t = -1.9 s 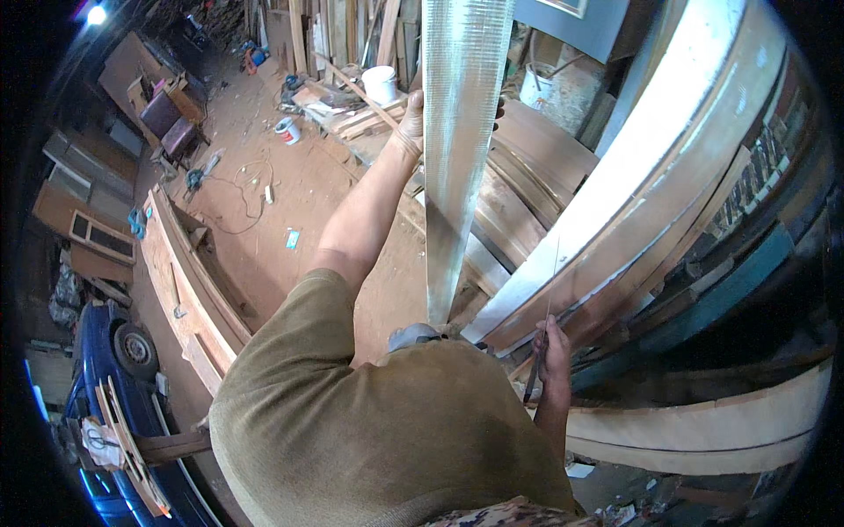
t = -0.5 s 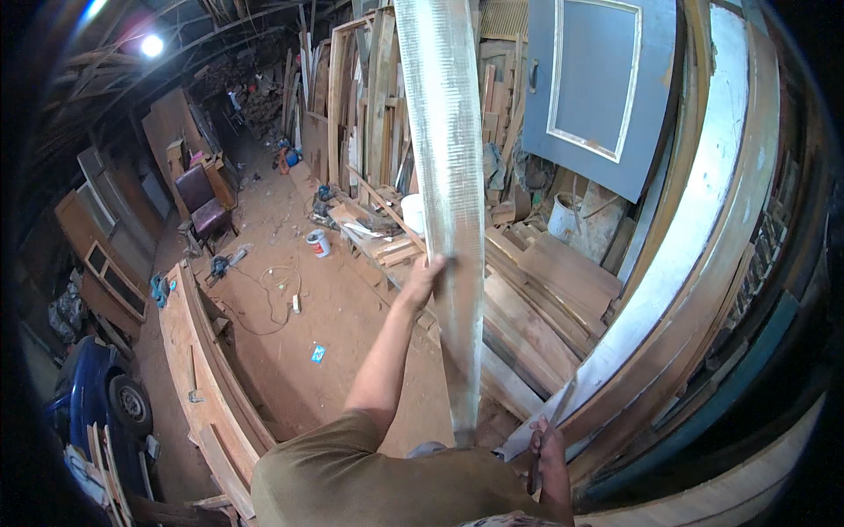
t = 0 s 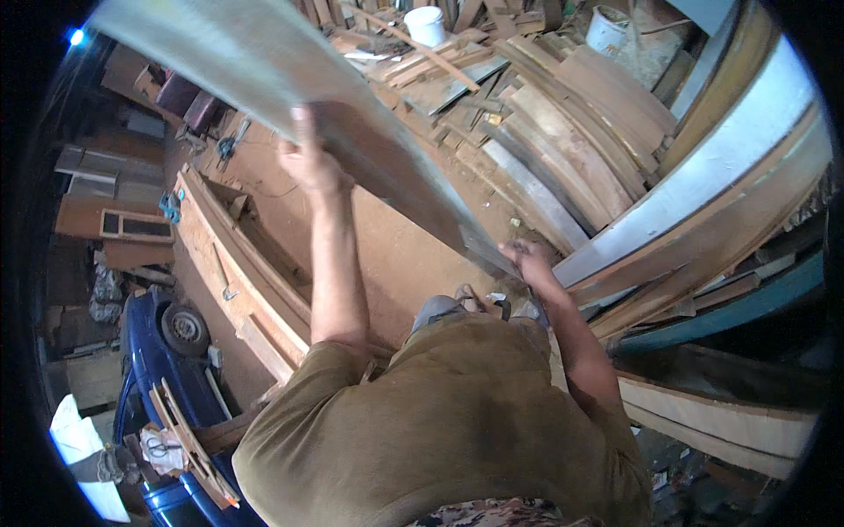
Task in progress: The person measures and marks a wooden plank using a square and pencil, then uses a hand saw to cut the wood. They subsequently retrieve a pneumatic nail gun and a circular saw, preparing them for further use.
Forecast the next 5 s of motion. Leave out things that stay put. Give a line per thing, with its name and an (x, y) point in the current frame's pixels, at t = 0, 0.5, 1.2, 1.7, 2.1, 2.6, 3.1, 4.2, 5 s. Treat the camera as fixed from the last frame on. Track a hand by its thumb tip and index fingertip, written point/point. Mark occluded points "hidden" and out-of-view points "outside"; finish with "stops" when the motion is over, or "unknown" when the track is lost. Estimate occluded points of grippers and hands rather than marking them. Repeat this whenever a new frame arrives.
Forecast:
long wooden plank with rough grey face: (369, 152) (194, 214) (196, 222) (210, 195) (195, 210) (187, 224) (200, 248) (224, 263) (229, 255)
steel try square with pink handle: (530, 290) (427, 246) (340, 170) (269, 126) (213, 144) (189, 174) (167, 174) (184, 205) (202, 181)
left hand: (297, 105)/(308, 95) (38, 232)/(53, 197) (94, 354)/(88, 341) (186, 374)/(183, 344) (218, 343)/(218, 342) (215, 319)/(222, 325) (235, 284)/(235, 287) (228, 267)/(226, 278) (244, 260)/(240, 276)
right hand: (502, 244)/(506, 248) (409, 219)/(416, 193) (323, 146)/(321, 132) (250, 120)/(240, 116) (200, 151)/(192, 150) (181, 183)/(176, 186) (163, 188)/(159, 193) (189, 216)/(185, 221) (189, 189)/(191, 177)

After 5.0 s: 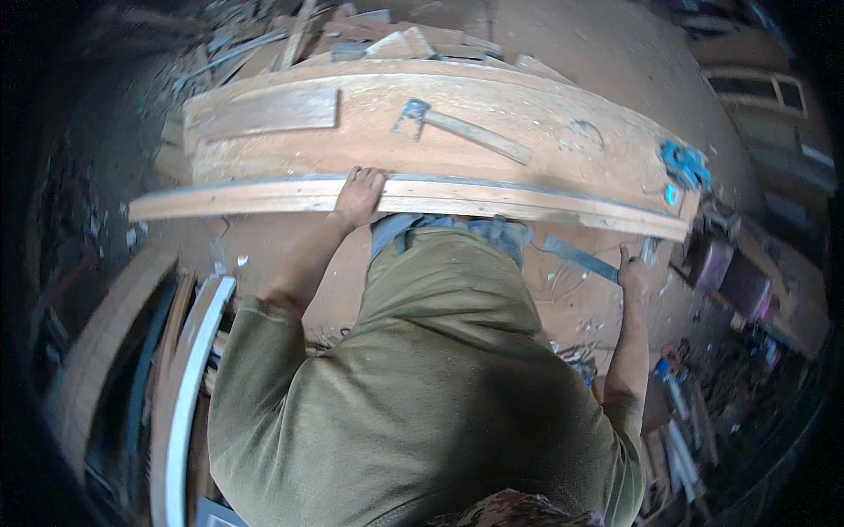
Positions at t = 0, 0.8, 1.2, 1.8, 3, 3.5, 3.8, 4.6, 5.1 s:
long wooden plank with rough grey face: (442, 188) (503, 196) (492, 186) (492, 189) (493, 187) (496, 192) (504, 193) stops
long wooden plank with white-painted face: (442, 206) (442, 206) (442, 206) (442, 206) (485, 197) (489, 203) (497, 205) stops
steel try square with pink handle: (596, 266) (541, 292) (522, 277) (500, 261) stops
left hand: (389, 211)/(384, 178) (446, 217)/(445, 177) (445, 212)/(446, 170) (480, 209)/(479, 180) (469, 201)/(468, 183) (471, 218)/(479, 180) (479, 220)/(485, 179) stops
right hand: (621, 248)/(627, 265) (551, 303)/(531, 314) (516, 291)/(507, 302) (497, 274)/(492, 284) (498, 270)/(499, 274) (499, 271)/(497, 277) stops

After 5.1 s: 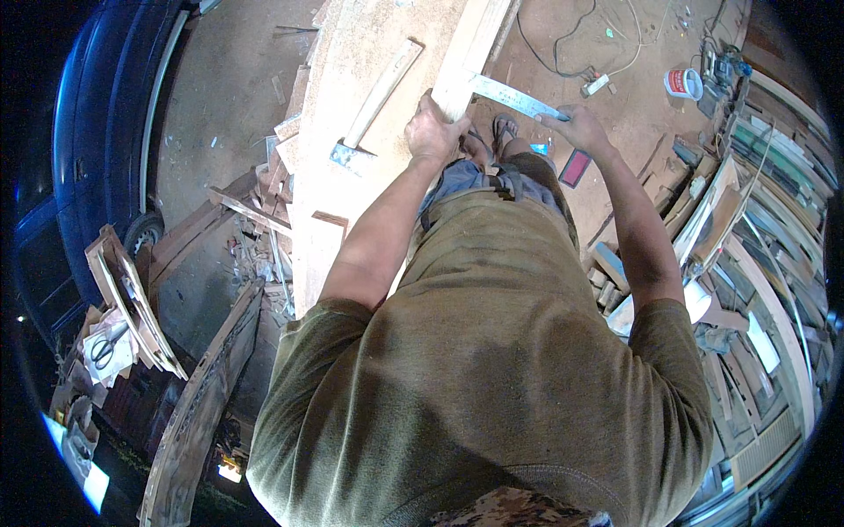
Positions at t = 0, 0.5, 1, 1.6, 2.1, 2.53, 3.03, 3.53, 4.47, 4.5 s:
long wooden plank with rough grey face: (448, 79) (450, 76) (450, 75) (450, 68) (454, 63) (452, 64) (452, 56) stops
long wooden plank with white-painted face: (460, 88) (462, 87) (462, 84) (465, 74) (470, 69) (467, 70) (474, 58) (471, 63) (474, 72) (474, 74)
steel try square with pink handle: (533, 107) (532, 106) (527, 112) (514, 108) (515, 106) (516, 106) (479, 78) (369, 88) (344, 130) (344, 130)
left hand: (467, 120)/(427, 99) (468, 121)/(426, 93) (467, 117)/(426, 84) (472, 118)/(430, 85) (472, 116)/(429, 84) (469, 116)/(430, 81) (458, 121)/(437, 97) (379, 105)/(378, 110) (406, 239)/(417, 252) (407, 241)/(423, 243)
right hand: (541, 121)/(556, 124) (541, 120)/(555, 120) (540, 128)/(551, 131) (523, 122)/(533, 122) (522, 119)/(534, 119) (522, 118)/(534, 119) (490, 91)/(494, 91) (450, 66)/(456, 63) outside outside

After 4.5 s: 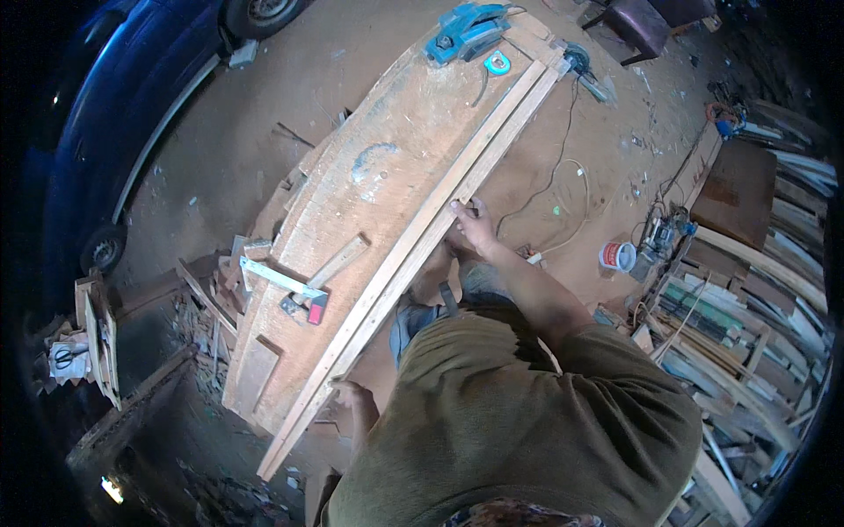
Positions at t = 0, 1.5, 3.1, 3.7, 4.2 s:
long wooden plank with white-painted face: (407, 267) (413, 300) (366, 311) (340, 341) (341, 334)
left hand: (325, 379)/(337, 382) (378, 364)/(378, 338) (353, 357)/(363, 347) (324, 390)/(340, 382) (323, 389)/(338, 382)
right hand: (456, 205)/(468, 200) (506, 200)/(470, 173) outside (332, 393)/(329, 389) (332, 393)/(329, 391)

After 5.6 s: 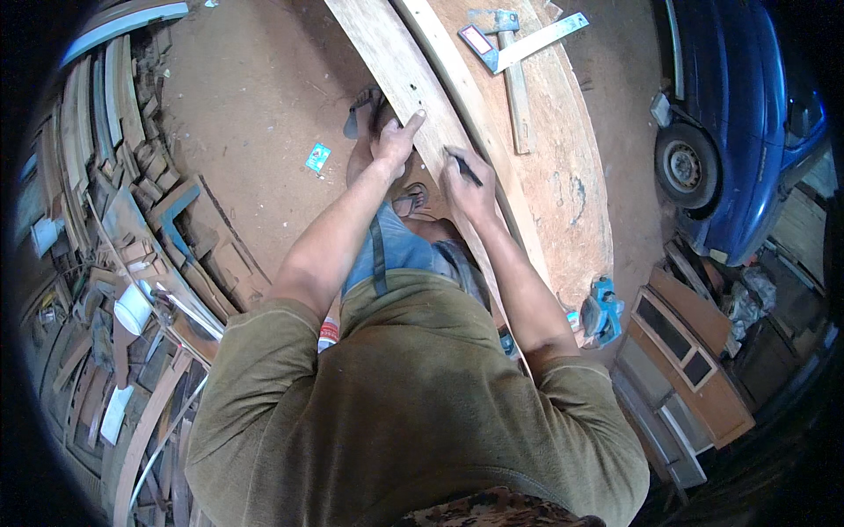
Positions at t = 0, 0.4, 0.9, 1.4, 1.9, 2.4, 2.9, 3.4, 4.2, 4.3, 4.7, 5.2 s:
long wooden plank with white-painted face: (435, 129) (432, 126) (394, 59) stops
black pencil: (466, 169) (465, 172) (487, 251) (484, 249) (456, 228) outside outside outside outside outside outside hidden
left hand: (422, 114)/(420, 118) (418, 117)/(417, 121) (373, 169)/(370, 171) (305, 215)/(294, 215) (271, 163)/(264, 164) (146, 137)/(149, 140) (160, 180)/(161, 190) (139, 69)/(139, 70) (138, 86)/(139, 89) (133, 68)/(134, 68) (154, 103)/(159, 102) (175, 73)/(176, 77)
right hand: (454, 163)/(451, 152) (455, 168)/(454, 156) (483, 242)/(486, 229) (482, 244)/(487, 230) (449, 218)/(451, 208) outside outside outside outside outside outside unknown

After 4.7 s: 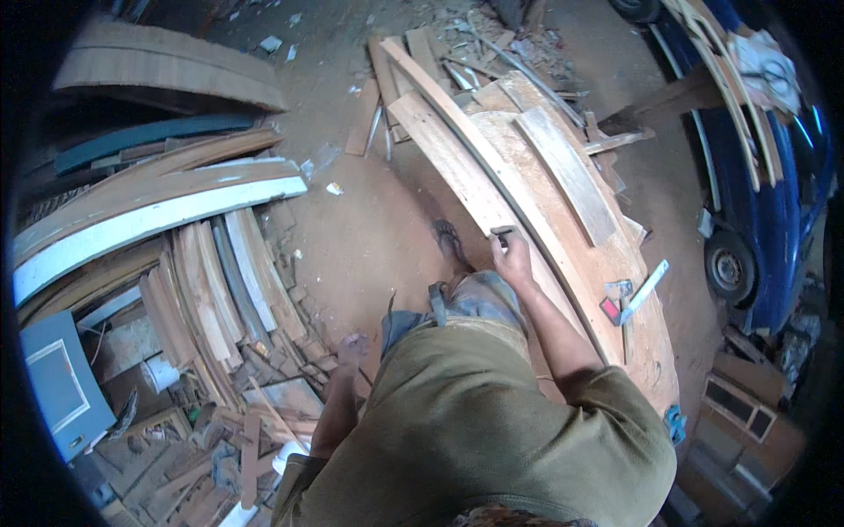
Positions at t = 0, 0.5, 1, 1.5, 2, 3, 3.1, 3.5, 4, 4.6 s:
long wooden plank with rough grey face: (557, 261) (557, 261) (557, 261) (557, 261) (560, 329) (582, 363) stops
long wooden plank with white-painted face: (530, 274) (530, 274) (530, 274) (530, 274) (530, 274) (560, 370) (558, 371) (549, 368) (544, 364) (527, 351)
black pencil: (502, 240) (655, 379) outside hidden hidden hidden hidden hidden hidden hidden
left hand: (355, 335)/(360, 334) (371, 311)/(368, 310) (428, 303)/(421, 302) (522, 313)/(514, 301) (540, 278)/(557, 257) (565, 355)/(581, 353) (560, 356)/(578, 353) (542, 358)/(572, 335) (558, 352)/(584, 339) (540, 294)/(508, 285)
right hand: (495, 237)/(494, 232) (635, 387)/(643, 364) outside (707, 495)/(713, 482) (611, 388)/(617, 379) (612, 439)/(618, 432) (609, 439)/(616, 432) (602, 439)/(612, 430) (601, 433)/(620, 417) (596, 409)/(610, 394)

